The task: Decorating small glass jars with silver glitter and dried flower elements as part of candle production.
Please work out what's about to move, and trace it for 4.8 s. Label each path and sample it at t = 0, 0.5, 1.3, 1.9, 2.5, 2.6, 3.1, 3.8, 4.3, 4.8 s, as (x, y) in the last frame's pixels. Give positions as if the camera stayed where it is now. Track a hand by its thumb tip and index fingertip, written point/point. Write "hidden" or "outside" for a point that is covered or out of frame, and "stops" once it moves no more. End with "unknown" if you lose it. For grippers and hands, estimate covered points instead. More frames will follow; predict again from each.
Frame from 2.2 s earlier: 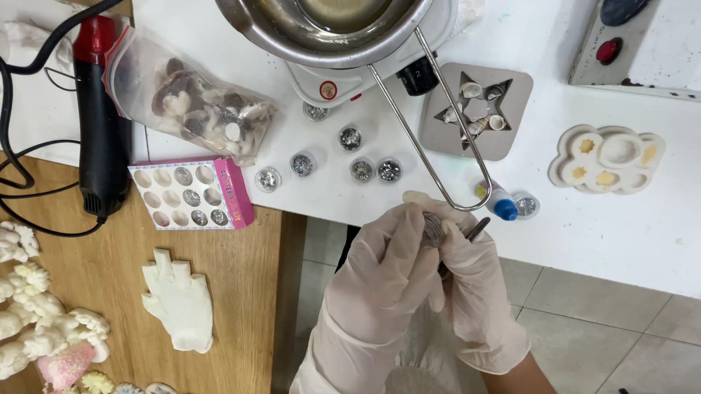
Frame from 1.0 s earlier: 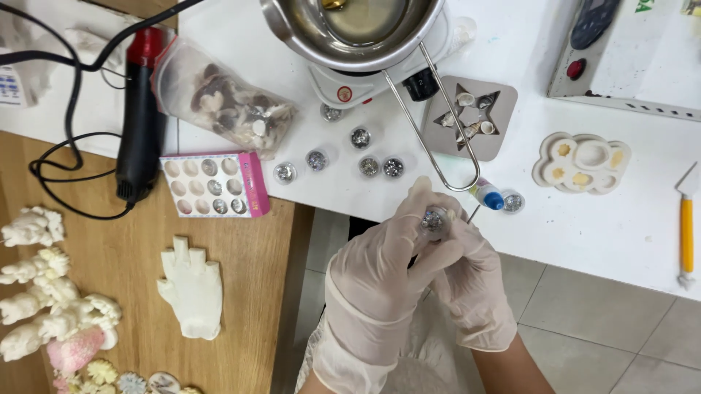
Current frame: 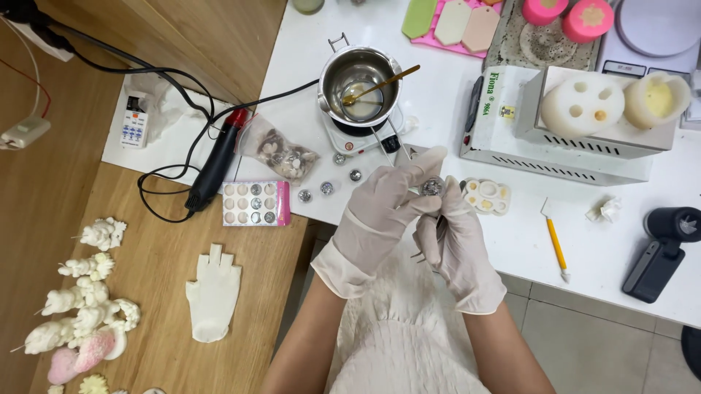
small clear jar of silver glitter: (432, 187) (434, 168) (438, 132) (459, 144) (478, 154) (477, 156) (493, 176) (484, 201) (412, 248) (368, 214)
metal tweezers: hidden hidden hidden (492, 157) (518, 171) (517, 172) hidden hidden hidden hidden
left hand: (435, 204)/(434, 163) (417, 161)/(427, 134) (413, 135)/(440, 98) (436, 154)/(462, 116) (449, 153)/(473, 146) (451, 153)/(478, 143) (469, 168)/(497, 168) (460, 196)/(475, 195) (393, 252)/(403, 244) (323, 243)/(321, 232)
right hand: (457, 182)/(431, 195) (413, 133)/(413, 158) (478, 120)/(458, 130) (440, 157)/(467, 134) (473, 181)/(478, 139) (478, 188)/(482, 137) (493, 211)/(506, 143) (482, 231)/(489, 181) (396, 265)/(409, 227) (359, 222)/(374, 203)

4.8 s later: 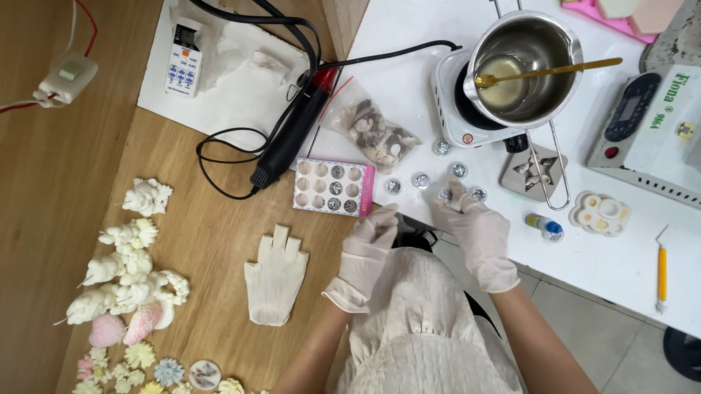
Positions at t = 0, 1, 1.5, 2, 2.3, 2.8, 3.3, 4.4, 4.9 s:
small clear jar of silver glitter: (392, 186) (398, 204) (484, 259) (623, 245) (641, 239) (670, 229) (645, 216) (613, 217) (601, 215)
metal tweezers: hidden (463, 253) hidden hidden hidden hidden outside outside outside
left hand: (394, 228)/(393, 215) (410, 209)/(401, 188) (479, 270)/(494, 242) (642, 239)/(660, 222) (673, 247)/(686, 232) (699, 247)/outside (665, 219)/(691, 200) (654, 202)/(665, 194) (645, 203)/(654, 198)
right hand: (437, 206)/(455, 184) (449, 251)/(460, 226) (482, 264)/(495, 236) (654, 265)/(663, 223) outside/(697, 229) (689, 256)/(693, 230) (700, 250)/(685, 209) outside (697, 235)/(682, 249)

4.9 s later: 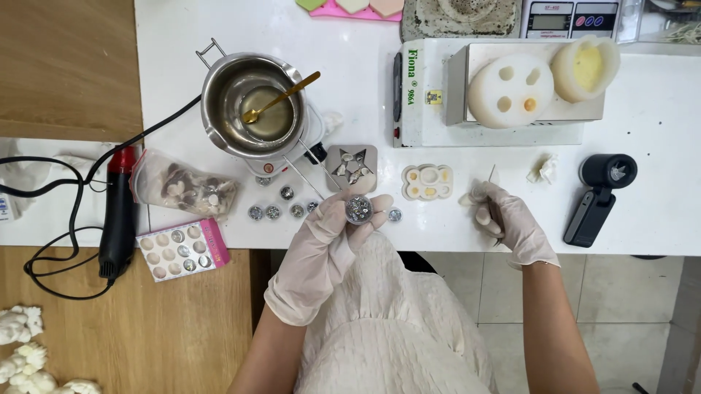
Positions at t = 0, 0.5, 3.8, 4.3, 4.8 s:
small clear jar of silver glitter: (358, 209) (363, 206) (437, 253) (430, 255) (427, 263)
metal tweezers: (496, 219) hidden hidden hidden (559, 267)
left hand: (339, 207)/(361, 193) (341, 202)/(365, 185) (415, 250)/(442, 234) (408, 255)/(434, 233) (402, 260)/(433, 241)
right hand: (482, 186)/(477, 201) (483, 172)/(478, 201) unknown

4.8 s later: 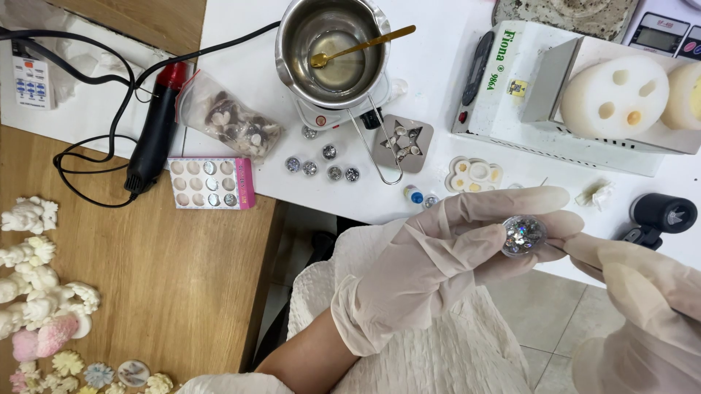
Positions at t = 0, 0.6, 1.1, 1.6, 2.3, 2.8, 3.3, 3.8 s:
small clear jar of silver glitter: (522, 235) (514, 234) (510, 234) (494, 230) (341, 249) (332, 242) (329, 239) (332, 236)
metal tweezers: (619, 279) hidden hidden (596, 263) (443, 138) (418, 114) (408, 107) (405, 109)
left hand: (497, 226)/(529, 215) (489, 226)/(515, 212) (482, 224)/(511, 214) (468, 218)/(507, 204) (324, 247)/(346, 221) (309, 241)/(336, 214) (304, 238)/(334, 213) (307, 235)/(337, 211)

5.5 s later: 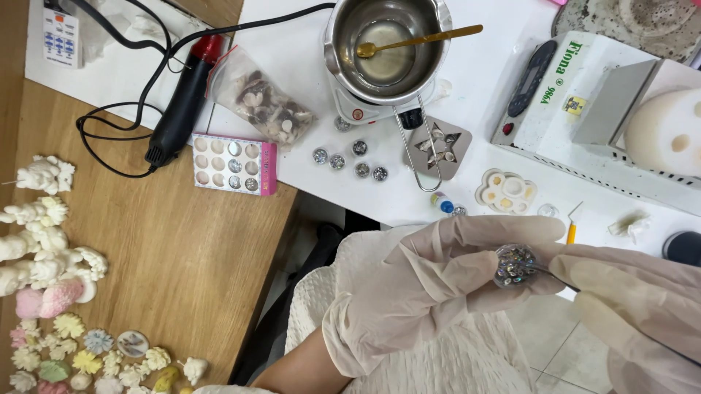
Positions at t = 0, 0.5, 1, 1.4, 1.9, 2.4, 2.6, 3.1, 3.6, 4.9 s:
small clear jar of silver glitter: (514, 266) (501, 266) (500, 252) (497, 220) (511, 176) (516, 164) (513, 162) (512, 162) (515, 161) (503, 160)
metal tweezers: (619, 314) (624, 302) (630, 287) (624, 244) (624, 192) (637, 180) (626, 182) (615, 187) (631, 185) (680, 175)
left hand: (488, 254)/(524, 247) (475, 258)/(518, 245) (474, 240)/(522, 225) (476, 209)/(513, 195) (489, 163)/(529, 158) (495, 152)/(533, 143) (491, 151)/(523, 145) (491, 150)/(521, 148) (493, 151)/(528, 146) (480, 150)/(512, 148)

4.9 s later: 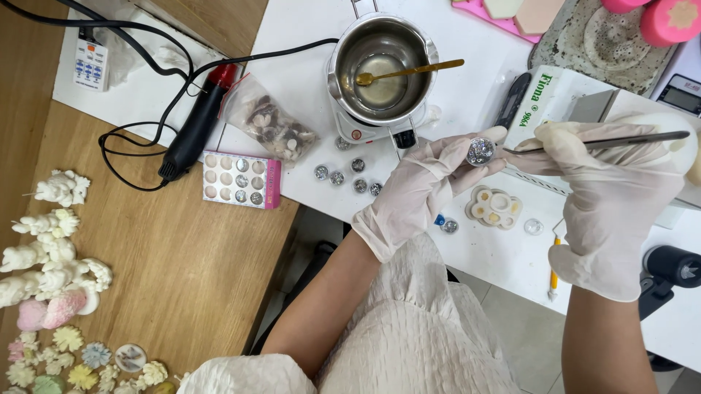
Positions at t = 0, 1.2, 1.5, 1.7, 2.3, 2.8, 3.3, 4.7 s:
small clear jar of silver glitter: (480, 151) (381, 136) (382, 135) (380, 134) (380, 133) (384, 138) (440, 146) (571, 190)
small clear round lid: (533, 227) (533, 227) (533, 227) (533, 227) (533, 227) (533, 227) (533, 227) (605, 210)
metal tweezers: (600, 143) (436, 149) (434, 146) (435, 155) (439, 156) (456, 157) (612, 215) (698, 249)
left hand: (461, 143)/(487, 142) (363, 131)/(386, 120) (362, 130)/(386, 120) (360, 129)/(386, 117) (360, 127)/(384, 120) (365, 132)/(389, 119) (419, 137)/(445, 121) (550, 181)/(577, 166)
right hand: (546, 129)/(555, 124) (419, 154)/(422, 158) (422, 173)/(419, 158) (423, 171)/(422, 154) (427, 158)/(423, 149) (438, 159)/(438, 148) (613, 194)/(588, 198) (603, 220)/(634, 177)

